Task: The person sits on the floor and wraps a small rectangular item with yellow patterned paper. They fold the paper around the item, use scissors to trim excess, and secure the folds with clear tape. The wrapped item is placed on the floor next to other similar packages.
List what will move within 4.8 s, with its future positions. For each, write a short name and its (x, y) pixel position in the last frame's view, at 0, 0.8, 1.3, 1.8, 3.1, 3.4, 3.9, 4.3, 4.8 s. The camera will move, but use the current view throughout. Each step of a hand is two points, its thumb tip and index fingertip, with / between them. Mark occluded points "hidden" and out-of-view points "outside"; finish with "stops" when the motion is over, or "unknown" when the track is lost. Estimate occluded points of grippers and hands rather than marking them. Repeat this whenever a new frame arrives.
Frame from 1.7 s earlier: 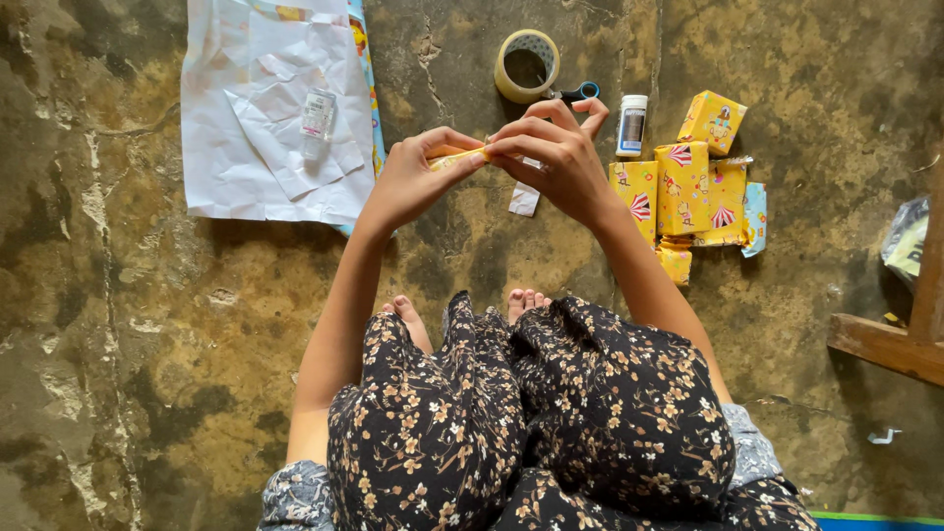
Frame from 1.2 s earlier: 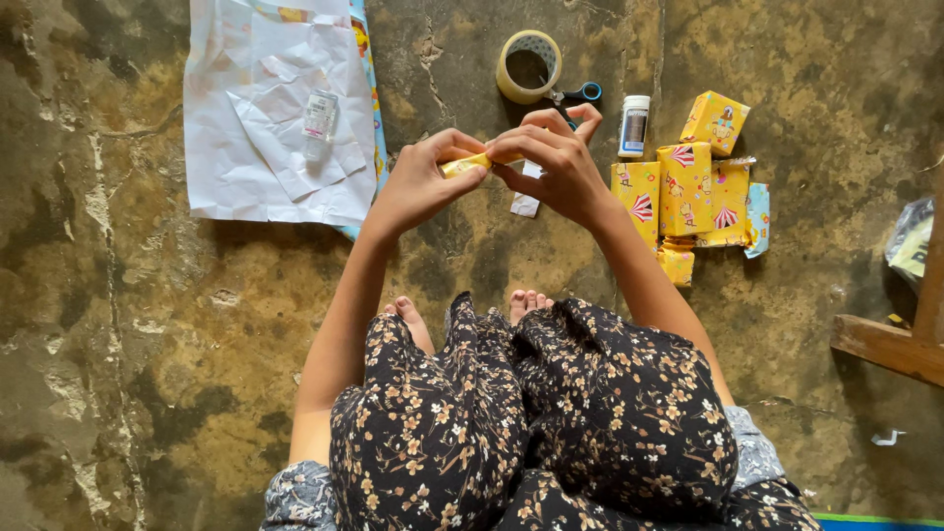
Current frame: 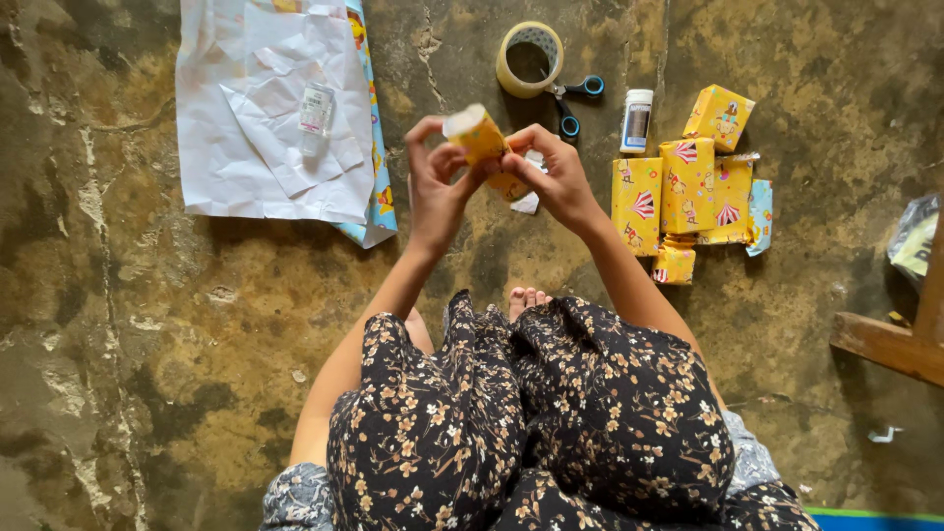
small slim package in yellow patterned wrapping paper: (488, 150) (500, 181) (501, 172) (487, 190) (484, 190) (485, 195) (482, 195) (489, 166) (492, 175)
left hand: (492, 169)/(454, 130) (493, 188)/(478, 175) (500, 190)/(489, 152) (490, 166)/(491, 159) (482, 155)/(479, 150) (480, 157)/(479, 154) (480, 166)/(482, 165) (476, 186)/(473, 165) (474, 197)/(473, 190)
right hand: (504, 160)/(506, 150) (527, 185)/(526, 175) (513, 180)/(516, 143) (516, 161)/(514, 158) (501, 166)/(506, 170) (500, 168)/(506, 171) (503, 154)/(498, 146) (526, 136)/(519, 129) (517, 158)/(513, 152)

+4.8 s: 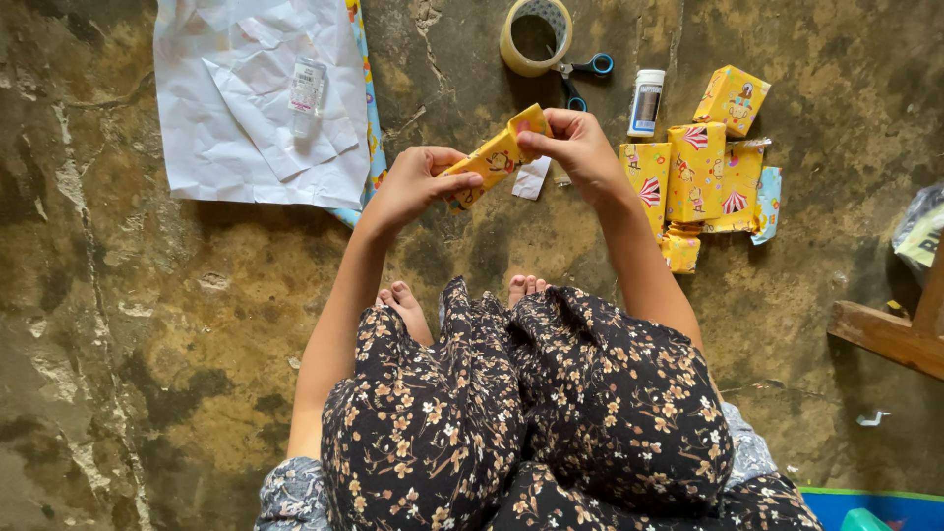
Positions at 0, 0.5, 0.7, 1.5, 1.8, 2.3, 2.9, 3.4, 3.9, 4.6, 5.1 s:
small slim package in yellow patterned wrapping paper: (496, 156) (498, 99) (504, 102) (485, 112) (487, 115) (479, 123) (465, 144) (462, 145) stops
left hand: (477, 180)/(475, 171) (472, 143)/(470, 143) (477, 151)/(480, 144) (480, 153)/(478, 159) (476, 154)/(478, 157) (469, 155)/(474, 161) (458, 184)/(456, 180) (458, 187)/(453, 176) (458, 176)/(455, 181) (459, 181)/(457, 178) (459, 181)/(448, 178)
right hand: (523, 138)/(518, 131) (508, 140)/(499, 122) (506, 142)/(502, 126) (502, 154)/(497, 147) (503, 157)/(499, 155) (495, 163)/(496, 164) (474, 182)/(475, 180) (474, 186)/(477, 178) (474, 179)/(473, 179) (471, 177)/(477, 172) (471, 176)/(480, 166)

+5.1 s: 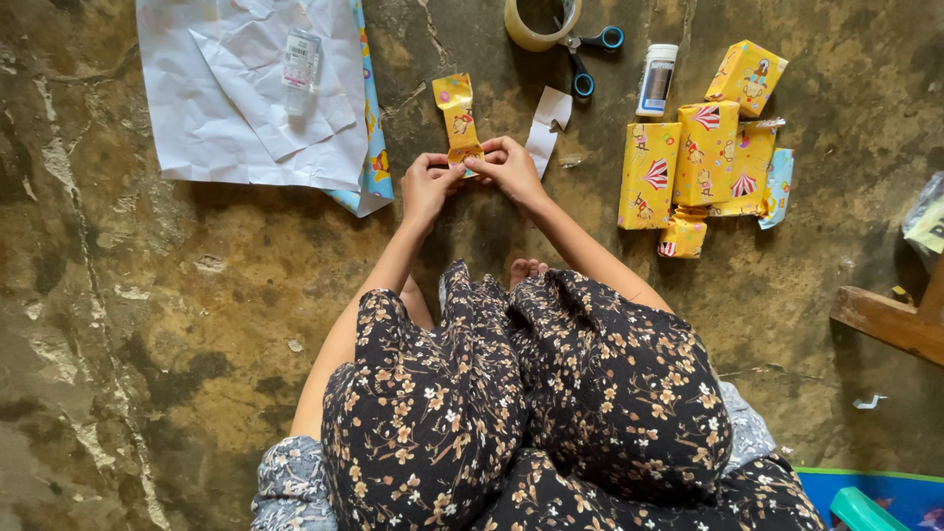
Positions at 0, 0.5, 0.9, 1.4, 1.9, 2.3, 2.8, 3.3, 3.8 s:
left hand: (460, 167)/(449, 165) (463, 163)/(461, 171) (463, 169)/(457, 167) (460, 165)/(456, 165) (464, 168)/(440, 158) (456, 168)/(431, 145) (453, 167)/(434, 151) (452, 170)/(429, 149) (444, 184)/(448, 163)
right hand: (473, 163)/(482, 152) (471, 159)/(472, 155) (474, 164)/(475, 152) (479, 160)/(482, 155) (473, 164)/(477, 151) (476, 158)/(482, 158) (479, 156)/(477, 156) (476, 164)/(480, 158) (468, 195)/(454, 175)

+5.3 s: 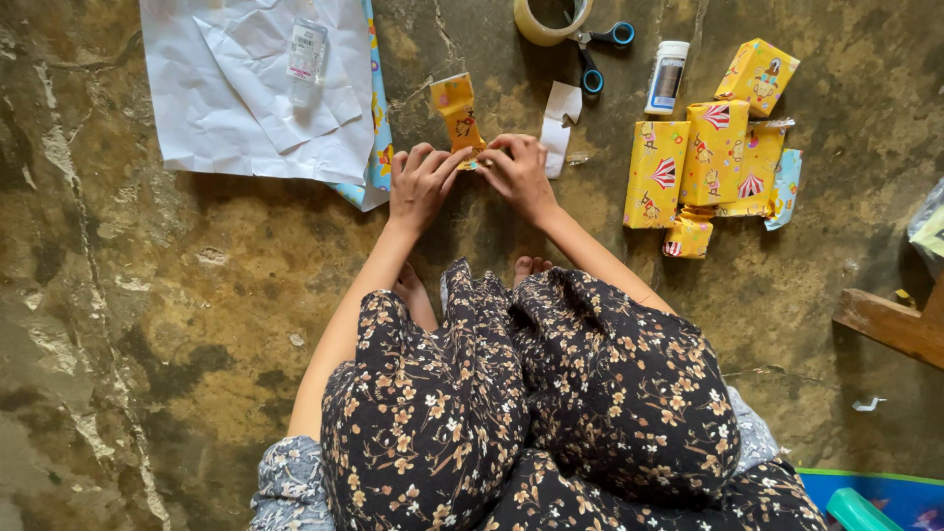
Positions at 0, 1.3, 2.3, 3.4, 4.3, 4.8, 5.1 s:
small slim package in yellow patterned wrapping paper: (462, 122) (438, 146) (445, 129) (475, 130) (480, 120) (490, 140) (483, 125)
left hand: (454, 172)/(461, 154) (474, 177)/(475, 159) (470, 155)/(467, 148) (480, 150)/(479, 140) (491, 152)/(486, 143) (488, 151)/(481, 144) (496, 153)/(487, 153)
right hand: (485, 172)/(487, 160) (488, 153)/(483, 147) (486, 149)/(490, 133) (491, 147)/(493, 138) (498, 148)/(505, 142) (501, 147)/(503, 131) (499, 150)/(511, 146)

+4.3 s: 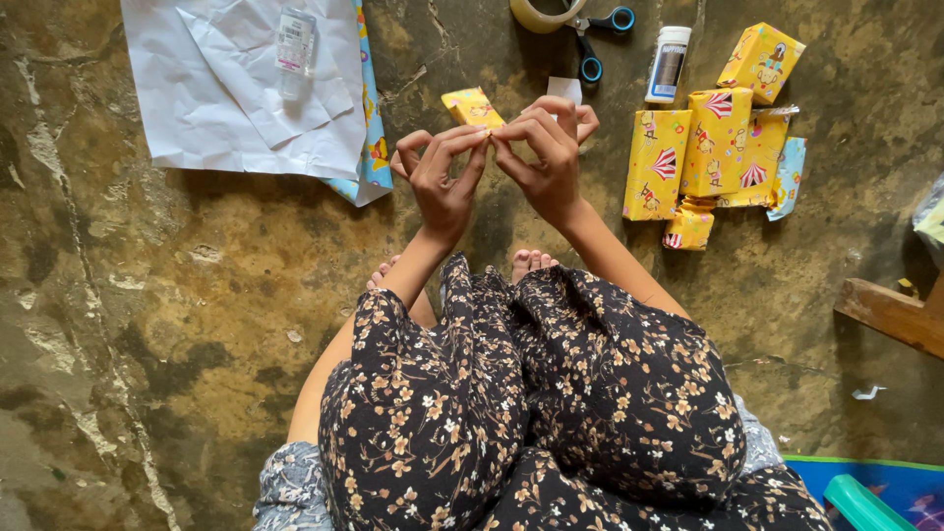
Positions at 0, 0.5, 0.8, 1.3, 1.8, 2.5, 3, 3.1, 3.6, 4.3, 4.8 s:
small slim package in yellow patterned wrapping paper: (475, 112) (486, 132) (479, 117) (471, 113) (466, 106) (487, 136) (480, 136) (485, 132) (492, 112) (475, 142) (485, 164)
left hand: (486, 145)/(482, 136) (484, 144)/(476, 137) (492, 146)/(483, 146) (485, 140)/(478, 139) (496, 140)/(494, 126) (482, 148)/(485, 127) (495, 163)/(492, 143) (492, 161)/(489, 147) (493, 145)/(490, 130) (499, 153)/(494, 136) (490, 150)/(493, 130)
right hand: (494, 141)/(501, 134) (497, 139)/(499, 123) (495, 142)/(507, 139) (494, 152)/(494, 136) (503, 137)/(506, 125) (516, 127)/(517, 123) (518, 133)/(518, 125) (516, 136)/(516, 124) (505, 144)/(511, 129) (514, 147)/(512, 133) (519, 148)/(519, 138)

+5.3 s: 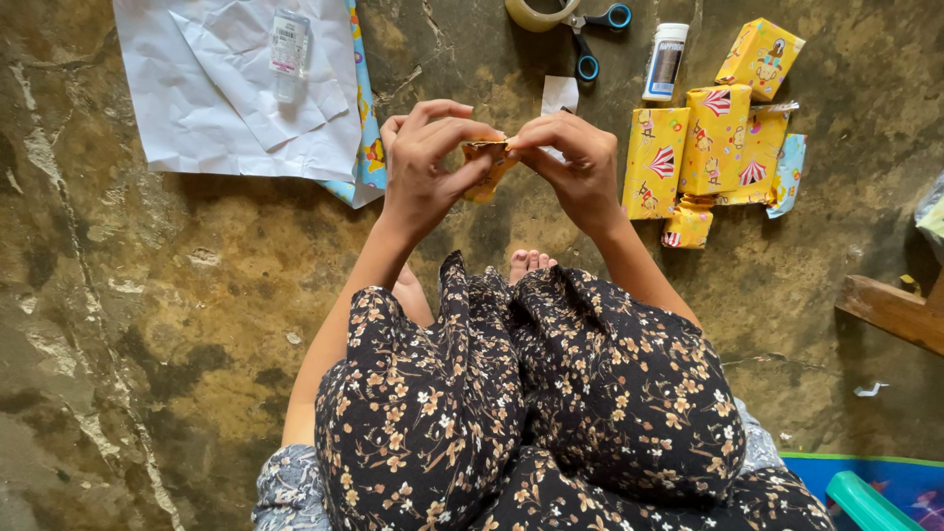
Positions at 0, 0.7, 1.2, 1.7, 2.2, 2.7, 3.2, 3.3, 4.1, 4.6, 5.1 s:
small slim package in yellow patterned wrapping paper: (488, 168) (483, 175) (477, 180) (480, 181) (474, 185) (469, 197) (468, 200) (470, 198) (470, 179) (468, 182) (467, 169)
left hand: (490, 157)/(493, 137) (488, 148)/(490, 134) (489, 161)/(488, 145) (494, 158)/(489, 140) (492, 159)/(494, 145) (494, 146)/(488, 139) (494, 157)/(487, 161) (492, 162)/(485, 165) (492, 186)/(494, 151) (489, 191)/(491, 165) (491, 171)/(483, 150)
right hand: (515, 152)/(518, 144) (519, 145)/(521, 139) (515, 158)/(518, 146) (514, 159)/(516, 149) (510, 160)/(511, 148) (512, 157)/(514, 147) (510, 160)/(512, 150) (508, 163)/(509, 153) (519, 147)/(520, 139) (518, 155)/(520, 146) (530, 126)/(514, 103)

